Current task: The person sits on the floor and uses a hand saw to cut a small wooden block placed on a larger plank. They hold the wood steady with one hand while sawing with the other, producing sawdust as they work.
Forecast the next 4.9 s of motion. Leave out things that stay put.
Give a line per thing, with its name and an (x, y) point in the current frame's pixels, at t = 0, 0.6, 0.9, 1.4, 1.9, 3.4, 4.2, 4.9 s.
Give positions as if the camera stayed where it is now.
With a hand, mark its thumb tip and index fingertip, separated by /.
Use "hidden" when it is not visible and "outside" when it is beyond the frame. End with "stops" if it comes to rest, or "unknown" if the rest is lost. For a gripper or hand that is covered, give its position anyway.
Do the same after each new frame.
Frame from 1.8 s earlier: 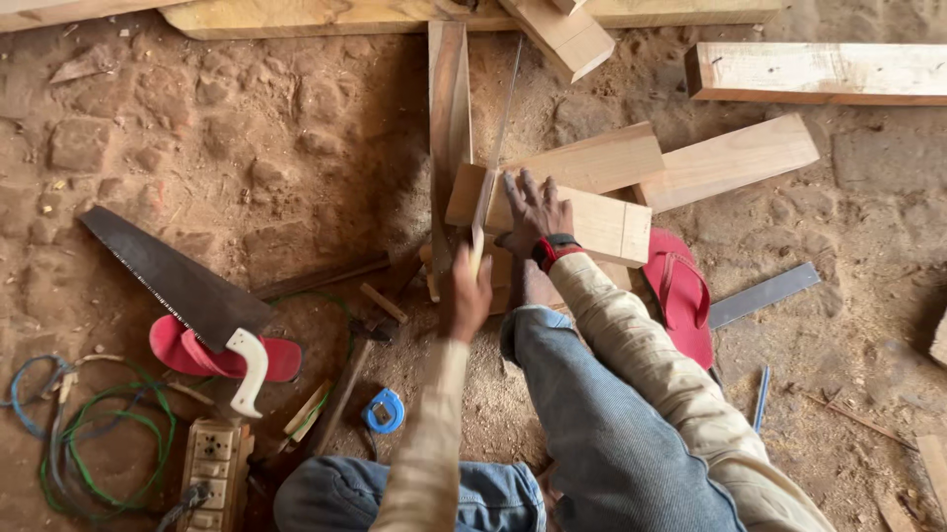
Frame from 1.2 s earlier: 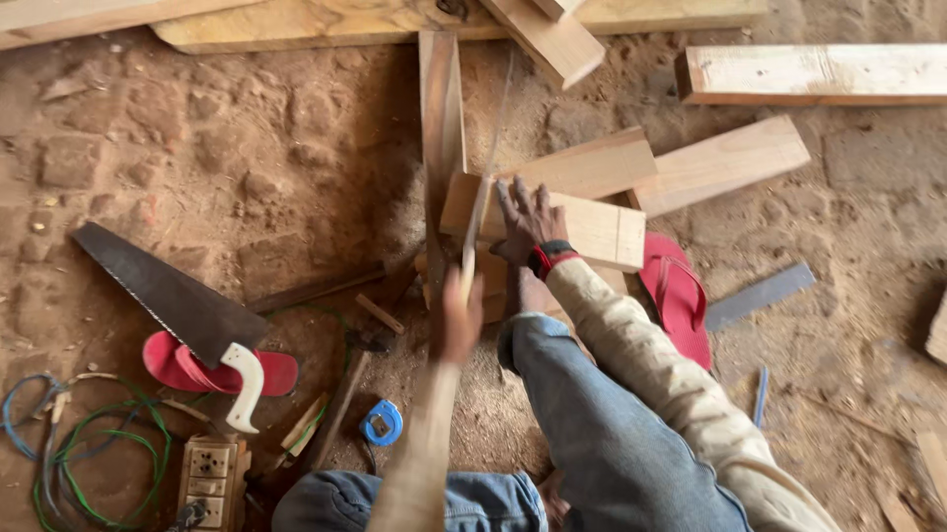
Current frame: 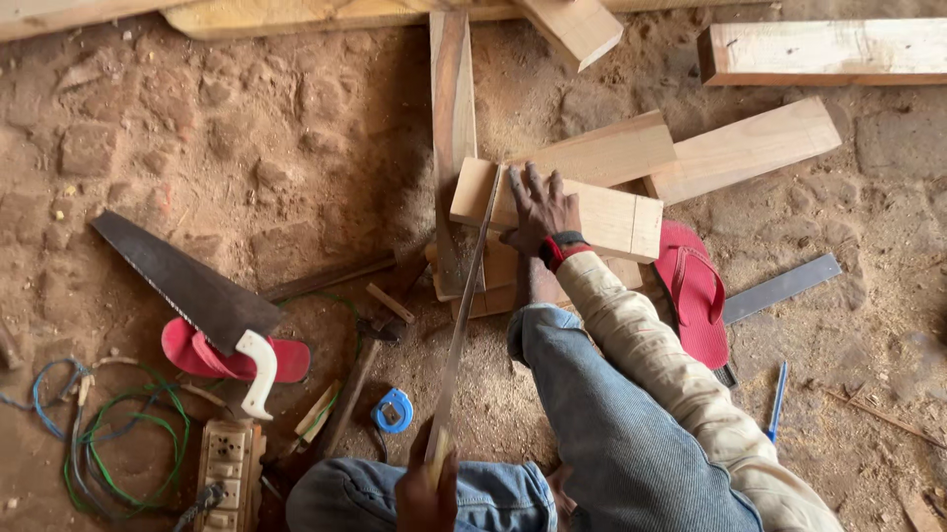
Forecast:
hand saw with pale wooden handle: (462, 325) (463, 332) (484, 208) (462, 321) (472, 274) (466, 300) (462, 336) (468, 316)
left hand: (450, 444)/(433, 409) (452, 451)/(432, 418) (482, 305)/(476, 304) (448, 449)/(431, 418) (467, 377)/(453, 348) (459, 412)/(449, 383) (454, 460)/(435, 425) (456, 436)/(441, 408)

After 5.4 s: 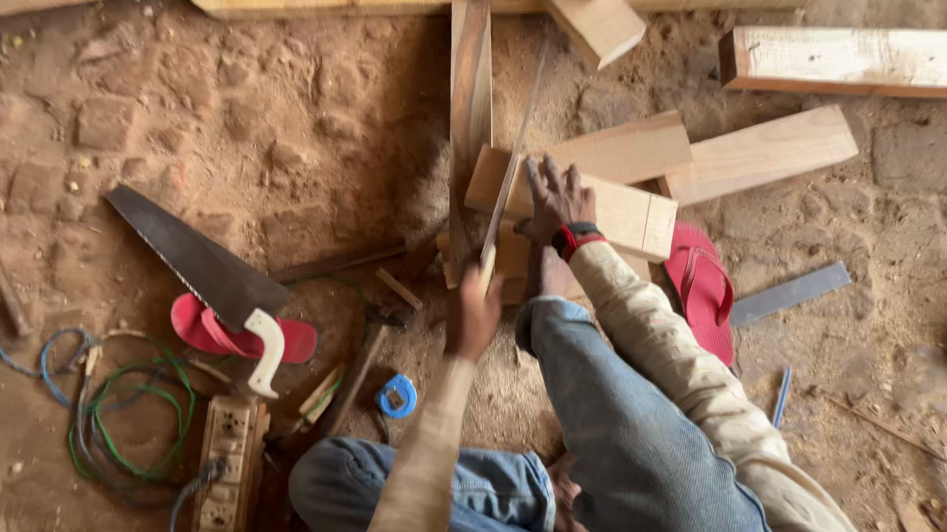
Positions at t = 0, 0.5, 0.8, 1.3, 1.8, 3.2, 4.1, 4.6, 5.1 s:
hand saw with pale wooden handle: (507, 185) (487, 252) (491, 226) (505, 183) (469, 311) (463, 310) (473, 323) (459, 286) (491, 187)
small wooden block with pencil lines: (571, 204) (569, 206) (568, 204) (569, 205) (568, 205) (557, 196) stops
left hand: (496, 284)/(489, 280) (478, 349)/(473, 337) (477, 341)/(473, 335) (491, 290)/(483, 297) (442, 448)/(425, 417) (458, 452)/(432, 415) (466, 405)/(451, 370) (456, 389)/(446, 354) (494, 249)/(479, 221)
right hand: (515, 234)/(531, 159) (514, 237)/(530, 160) (513, 236)/(530, 159) (514, 237)/(529, 159) (522, 229)/(530, 159) (512, 217)/(521, 153) (523, 206)/(522, 150) (515, 209)/(523, 146) (525, 208)/(524, 150)

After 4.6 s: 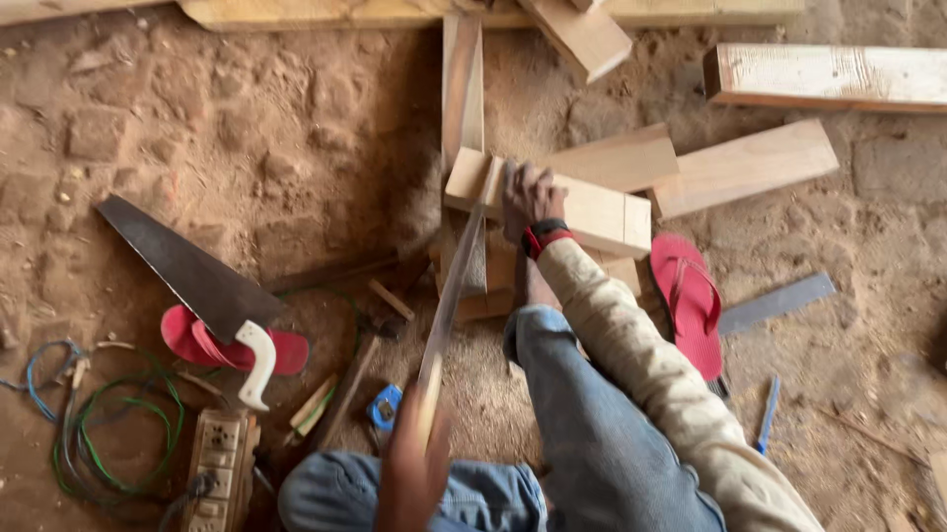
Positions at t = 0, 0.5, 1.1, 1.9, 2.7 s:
hand saw with pale wooden handle: (451, 296) (483, 198) (461, 273) (460, 269) (446, 351)
left hand: (448, 399)/(438, 363) (486, 258)/(471, 231) (452, 381)/(438, 345) (451, 368)/(439, 337) (438, 462)/(417, 417)

